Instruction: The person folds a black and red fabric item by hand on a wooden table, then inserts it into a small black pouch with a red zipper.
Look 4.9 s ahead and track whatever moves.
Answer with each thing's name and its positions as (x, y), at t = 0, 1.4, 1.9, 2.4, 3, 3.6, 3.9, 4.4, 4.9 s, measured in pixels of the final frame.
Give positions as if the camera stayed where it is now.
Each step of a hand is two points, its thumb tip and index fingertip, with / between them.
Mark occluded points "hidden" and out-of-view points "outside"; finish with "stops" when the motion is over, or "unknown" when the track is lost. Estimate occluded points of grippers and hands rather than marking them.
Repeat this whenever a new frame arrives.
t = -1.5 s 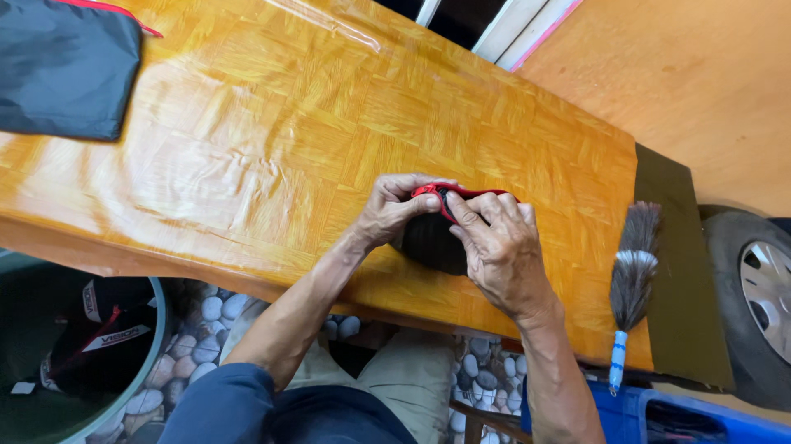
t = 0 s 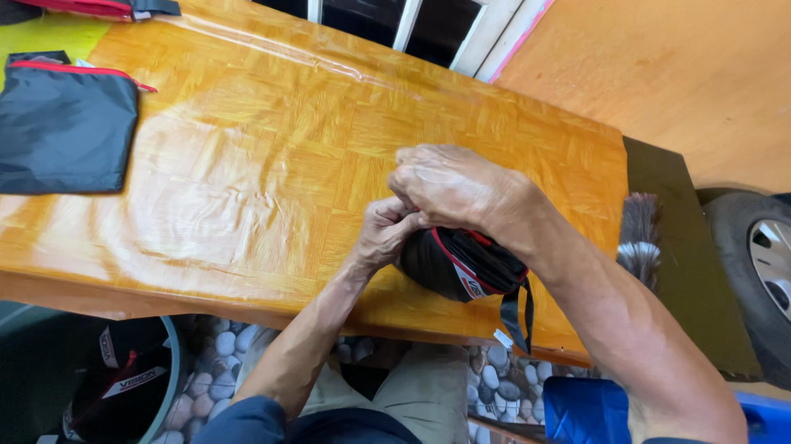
black pouch with red zipper: (452, 257) (441, 254) (442, 243) (441, 250) (442, 251) (442, 255) (437, 255) (437, 254) (441, 245)
left hand: (431, 222)/(430, 224) (430, 203)/(440, 199) (428, 200)/(439, 191) (438, 221)/(436, 192) (438, 220)/(438, 205) (434, 216)/(435, 210) (434, 216)/(437, 207) (453, 255)/(453, 207) (455, 243)/(455, 206)
right hand: (420, 216)/(420, 210) (439, 252)/(447, 229) (445, 243)/(450, 228) (448, 242)/(441, 226) (453, 241)/(441, 222) (451, 219)/(459, 233) (465, 262)/(466, 239) (454, 265)/(455, 242) (467, 249)/(468, 232)

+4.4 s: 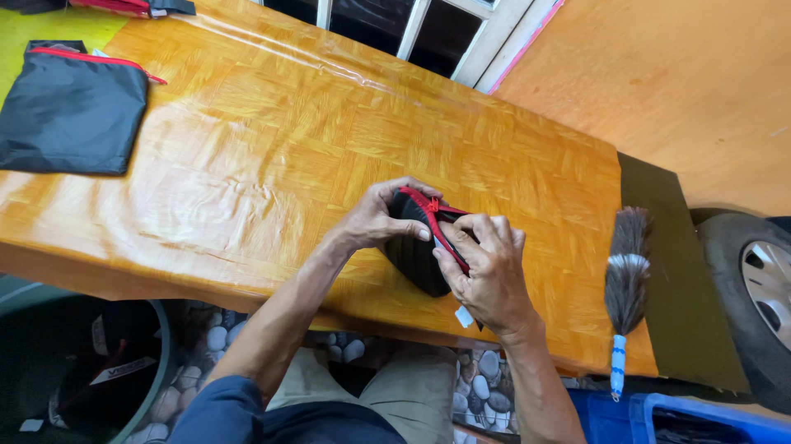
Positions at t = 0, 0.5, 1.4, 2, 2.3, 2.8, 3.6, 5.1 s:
left hand: (439, 247)/(442, 201) (442, 236)/(444, 201) (446, 231)/(449, 185) (446, 227)/(436, 206) (450, 226)/(438, 207) (454, 239)/(440, 196) (457, 240)/(446, 209) (448, 247)/(443, 222)
right hand: (437, 255)/(440, 233) (450, 239)/(453, 224) (447, 199)/(432, 195) (453, 203)/(458, 213) (480, 217)/(471, 221) (460, 243)/(473, 223) (472, 236)/(473, 231) (440, 232)/(438, 235)

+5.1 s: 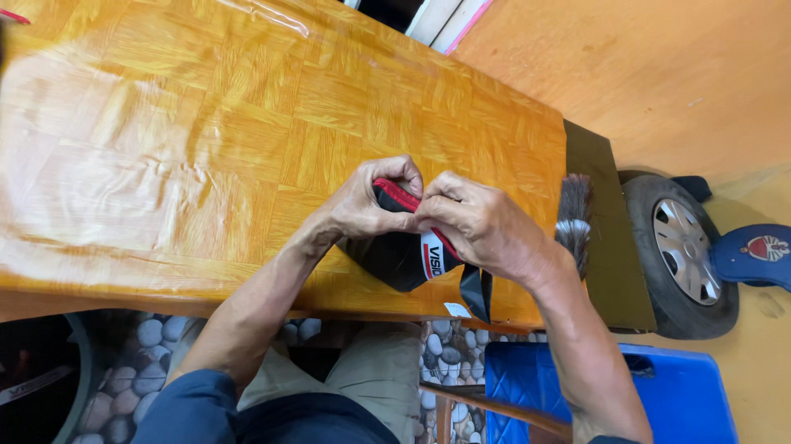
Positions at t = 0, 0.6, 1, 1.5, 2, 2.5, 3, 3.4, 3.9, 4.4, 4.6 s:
black pouch with red zipper: (399, 242) (400, 242) (408, 244) (414, 243) (415, 249) (415, 252) (406, 248) (403, 244) (405, 251) stops
left hand: (426, 233)/(419, 206) (429, 235)/(414, 214) (430, 239)/(415, 218) (419, 236)/(416, 203) (453, 275)/(455, 241) (453, 280)/(457, 250) (444, 275)/(451, 249) (445, 281)/(450, 255) (445, 285)/(446, 266) (447, 279)/(456, 247) (443, 275)/(471, 203)
right hand: (423, 223)/(421, 226) (457, 226)/(458, 242) (475, 242)/(476, 255) (458, 272)/(481, 254) (462, 272)/(468, 257) (461, 273)/(465, 257) (456, 273)/(457, 261) (457, 268)/(450, 262) (458, 279)/(460, 281) (460, 275)/(461, 257) (458, 246)/(450, 236)

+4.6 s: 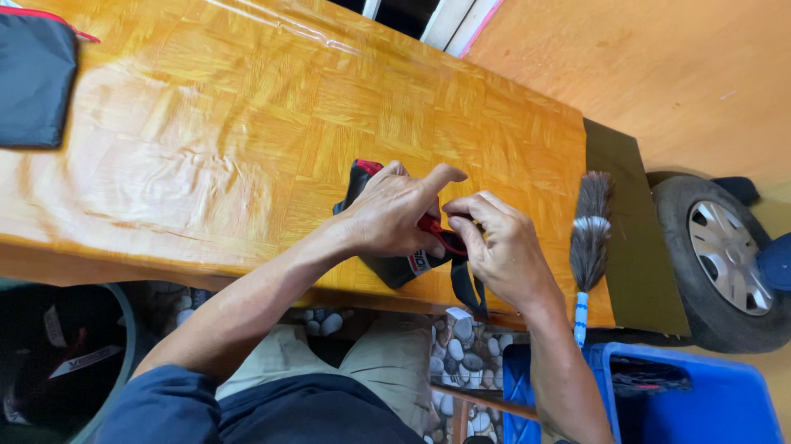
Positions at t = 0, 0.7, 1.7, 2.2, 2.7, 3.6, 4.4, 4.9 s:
black pouch with red zipper: (395, 232) (388, 233) (398, 239) (398, 240) (395, 239) (397, 244) (400, 254) (405, 254)
left hand: (438, 257)/(463, 187) (432, 261)/(455, 189) (439, 268)/(434, 252) (437, 273)/(444, 252) (436, 282)/(440, 257) (437, 280)/(437, 261) (442, 293)/(440, 276) (443, 286)/(432, 264)
right hand: (449, 225)/(441, 216) (429, 234)/(422, 228) (460, 255)/(457, 259) (482, 244)/(481, 238) (438, 280)/(448, 267) (460, 259)/(449, 256) (468, 276)/(460, 273) (465, 254)/(447, 254)

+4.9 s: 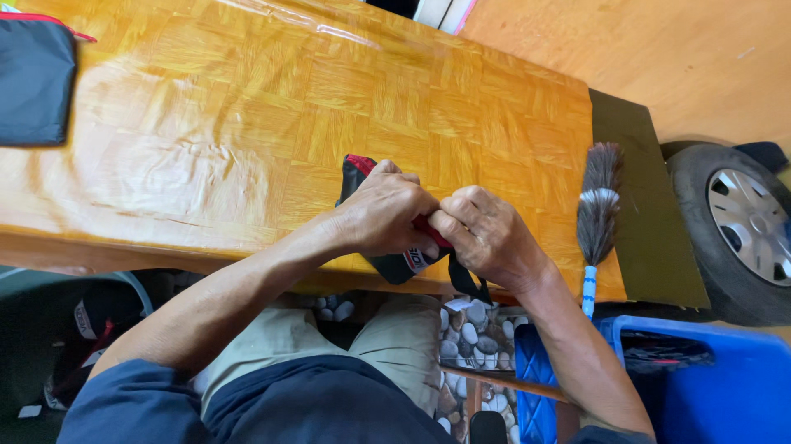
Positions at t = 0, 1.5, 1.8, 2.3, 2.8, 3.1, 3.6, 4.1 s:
black pouch with red zipper: (392, 227) (394, 224) (393, 224) (392, 222) (384, 225) (381, 225) (380, 225) (394, 190)
left hand: (434, 259)/(422, 238) (434, 242)/(432, 234) (432, 240)/(429, 233) (430, 251)/(444, 222) (428, 252)/(451, 221) (423, 257)/(449, 202) (416, 258)/(446, 205) (446, 183)/(443, 167)
right hand: (448, 221)/(431, 224) (431, 251)/(430, 247) (429, 255)/(430, 246) (426, 249)/(435, 239) (434, 250)/(449, 248) (424, 244)/(407, 224) (423, 247)/(417, 254) (477, 191)/(472, 160)

